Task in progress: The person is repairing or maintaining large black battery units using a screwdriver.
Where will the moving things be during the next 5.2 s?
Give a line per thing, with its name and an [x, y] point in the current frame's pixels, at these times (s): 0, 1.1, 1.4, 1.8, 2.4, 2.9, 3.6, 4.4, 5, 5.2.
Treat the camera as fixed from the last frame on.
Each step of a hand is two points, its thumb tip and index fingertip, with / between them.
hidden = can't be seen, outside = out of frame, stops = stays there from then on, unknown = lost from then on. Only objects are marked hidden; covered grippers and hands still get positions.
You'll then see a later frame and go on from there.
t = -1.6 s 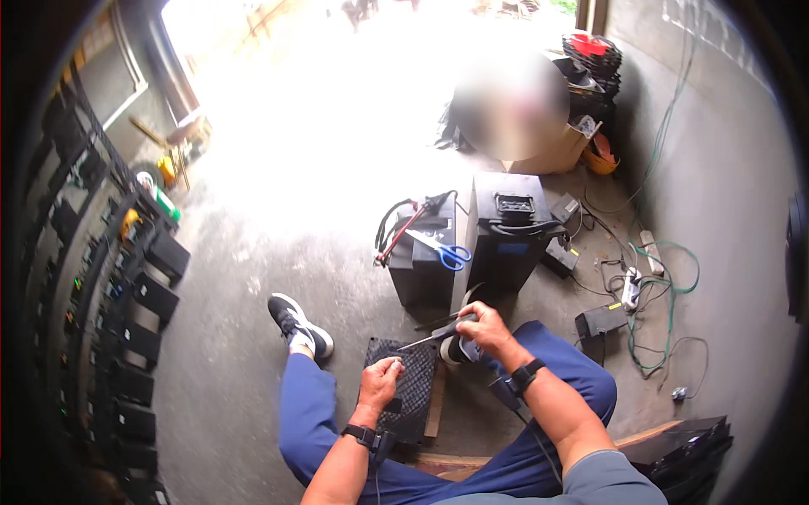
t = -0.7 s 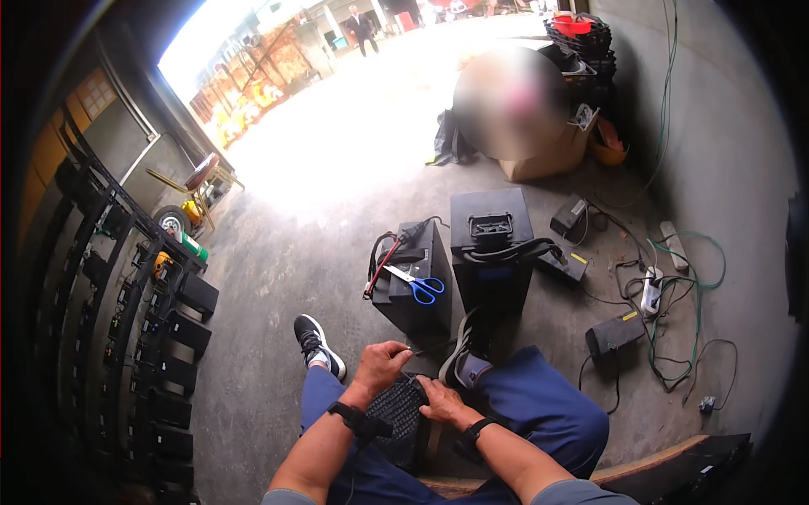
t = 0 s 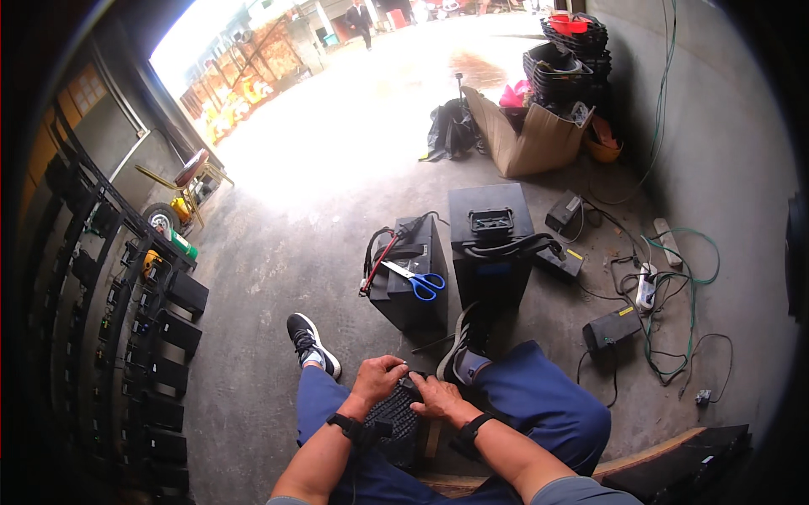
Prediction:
black-handled screwdriver: [408, 383] [408, 382] [408, 382] [408, 382] [408, 382] [417, 385] [368, 363] [350, 365] hidden hidden
small metal screw: [406, 366] [399, 370] [478, 249] [499, 215] hidden hidden hidden hidden hidden hidden
left hand: [404, 368]/[401, 364] [398, 372]/[407, 379] [416, 395]/[420, 397] [420, 414]/[418, 407] [435, 414]/[431, 408] [381, 397]/[362, 394] [400, 402]/[382, 398] [400, 408]/[384, 398] stops
right hand: [413, 407]/[413, 374] [404, 374]/[401, 368] [481, 254]/[481, 249] [501, 216]/[503, 211] [445, 355]/[439, 338] [439, 404]/[433, 381] [391, 356]/[388, 343] [365, 362]/[362, 348] stops

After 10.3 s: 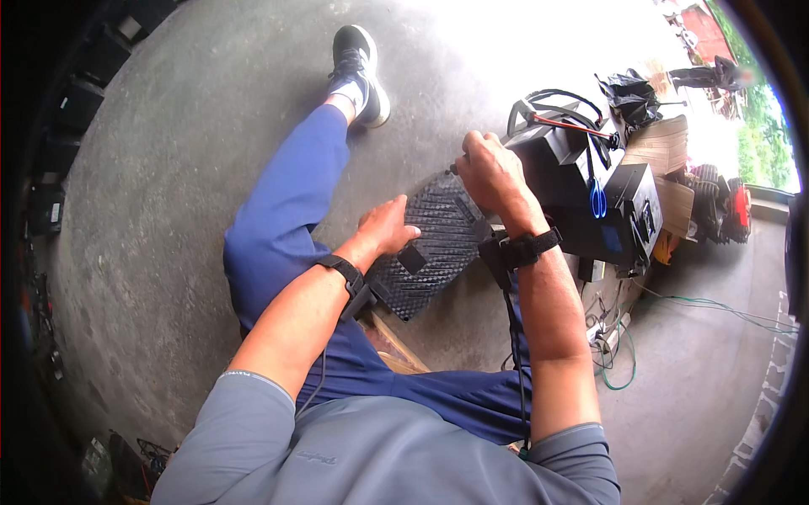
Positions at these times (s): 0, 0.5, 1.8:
left hand: [416, 233]/[400, 198] [414, 234]/[399, 203] [460, 168]/[463, 145]
right hand: [461, 162]/[473, 151] [458, 165]/[471, 156] [554, 254]/[552, 242]

